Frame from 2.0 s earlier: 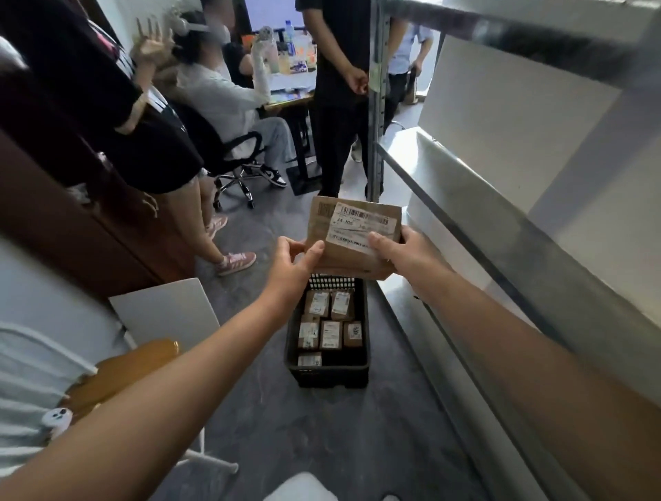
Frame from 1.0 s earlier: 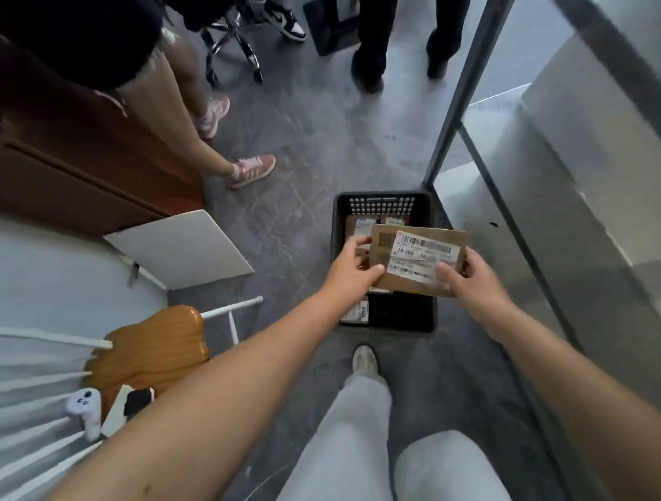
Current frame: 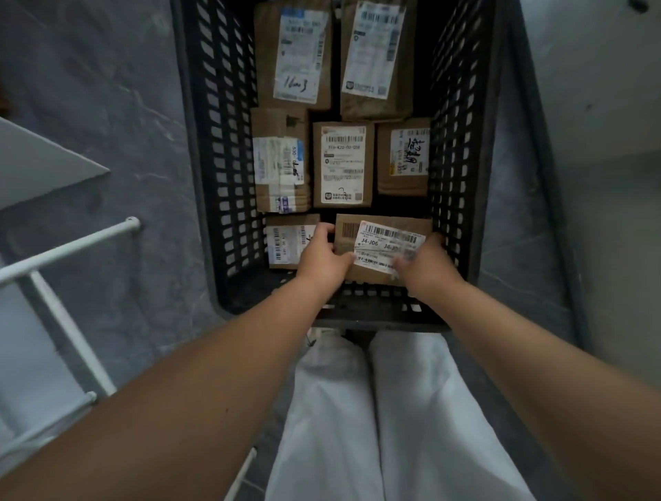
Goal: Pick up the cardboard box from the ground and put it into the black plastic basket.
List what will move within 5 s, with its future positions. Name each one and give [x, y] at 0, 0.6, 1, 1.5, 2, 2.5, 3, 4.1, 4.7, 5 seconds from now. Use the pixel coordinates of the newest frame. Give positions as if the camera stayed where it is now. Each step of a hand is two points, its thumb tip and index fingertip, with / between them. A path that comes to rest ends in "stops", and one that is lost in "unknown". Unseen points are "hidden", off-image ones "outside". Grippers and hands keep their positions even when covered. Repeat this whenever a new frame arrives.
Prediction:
flat cardboard box with white barcode label: [382, 249] [359, 237] hidden hidden hidden hidden hidden hidden hidden hidden
left hand: [353, 254]/[342, 230] [326, 236]/[325, 223] [357, 193]/[357, 169] unknown
right hand: [398, 257]/[420, 243] [376, 242]/[396, 223] [376, 249]/[395, 169] unknown

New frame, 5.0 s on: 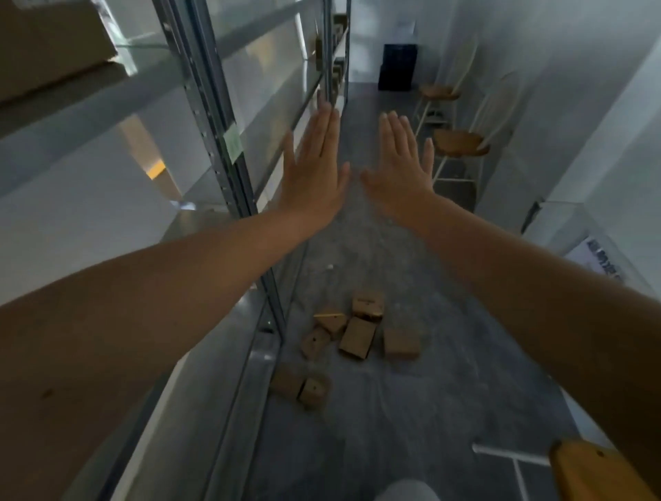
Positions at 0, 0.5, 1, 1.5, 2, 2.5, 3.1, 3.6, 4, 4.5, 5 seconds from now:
small cardboard box with two white labels and a yellow mark: [314, 391] [314, 391] [314, 391] [314, 391] [312, 387] [314, 340] [337, 133] [313, 121] [199, 168] hidden hidden
left hand: [343, 160]/[331, 111] [332, 186]/[321, 152] [322, 235]/[309, 215] [293, 345]/[280, 338] [301, 395]/[302, 403] [298, 344]/[294, 352] [313, 137]/[317, 141] [281, 148]/[270, 127] [182, 228]/[128, 199] unknown
right hand: [365, 165]/[389, 113] [362, 199]/[376, 165] [364, 232]/[368, 212] [334, 325]/[335, 310] [314, 377]/[316, 377] [314, 326]/[318, 330] [350, 116]/[347, 127] [336, 106]/[325, 113] [228, 141]/[218, 153] unknown

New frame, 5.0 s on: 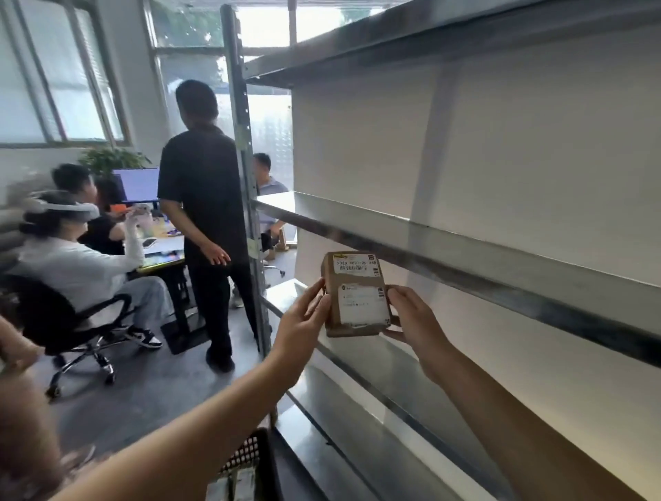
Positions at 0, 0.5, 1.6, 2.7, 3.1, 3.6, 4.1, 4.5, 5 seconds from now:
small cardboard box with two white labels and a yellow mark: [356, 293] [317, 276] [208, 275] [237, 410] [245, 468] [251, 453] [251, 449] [246, 446] [246, 446]
left hand: [328, 298]/[328, 278] [293, 281]/[291, 267] [188, 282]/[189, 277] [226, 437]/[225, 432] [233, 495]/[229, 492] [248, 467]/[240, 468] [254, 470]/[242, 467] [242, 466]/[239, 466] [220, 376]/[213, 363]
right hand: [391, 290]/[380, 289] [347, 271]/[334, 270] [231, 262]/[221, 278] [249, 423]/[254, 412] [255, 486]/[259, 474] [250, 486]/[264, 460] [248, 490]/[256, 466] [253, 474]/[254, 455] [229, 379]/[235, 359]

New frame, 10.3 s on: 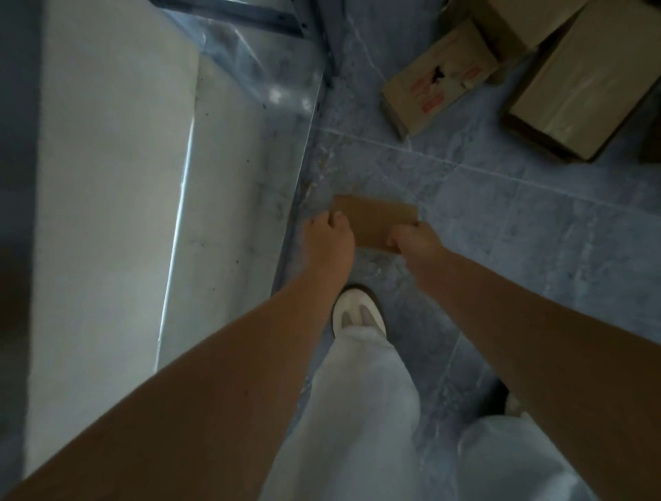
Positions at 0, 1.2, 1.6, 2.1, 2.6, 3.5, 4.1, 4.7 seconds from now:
small cardboard box with black handwriting on its label: [374, 222] hidden hidden hidden hidden hidden hidden outside

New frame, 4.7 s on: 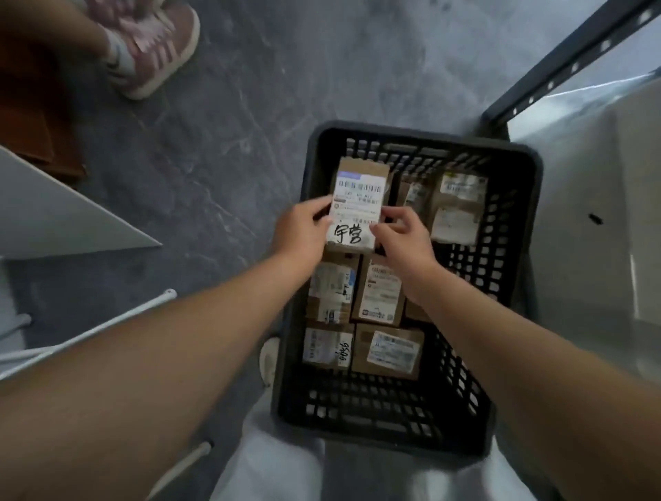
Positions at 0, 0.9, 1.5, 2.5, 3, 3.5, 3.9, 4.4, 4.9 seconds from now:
left hand: [330, 214]/[333, 192] [350, 228]/[367, 167] unknown
right hand: [372, 224]/[377, 212] [384, 196]/[394, 169] unknown

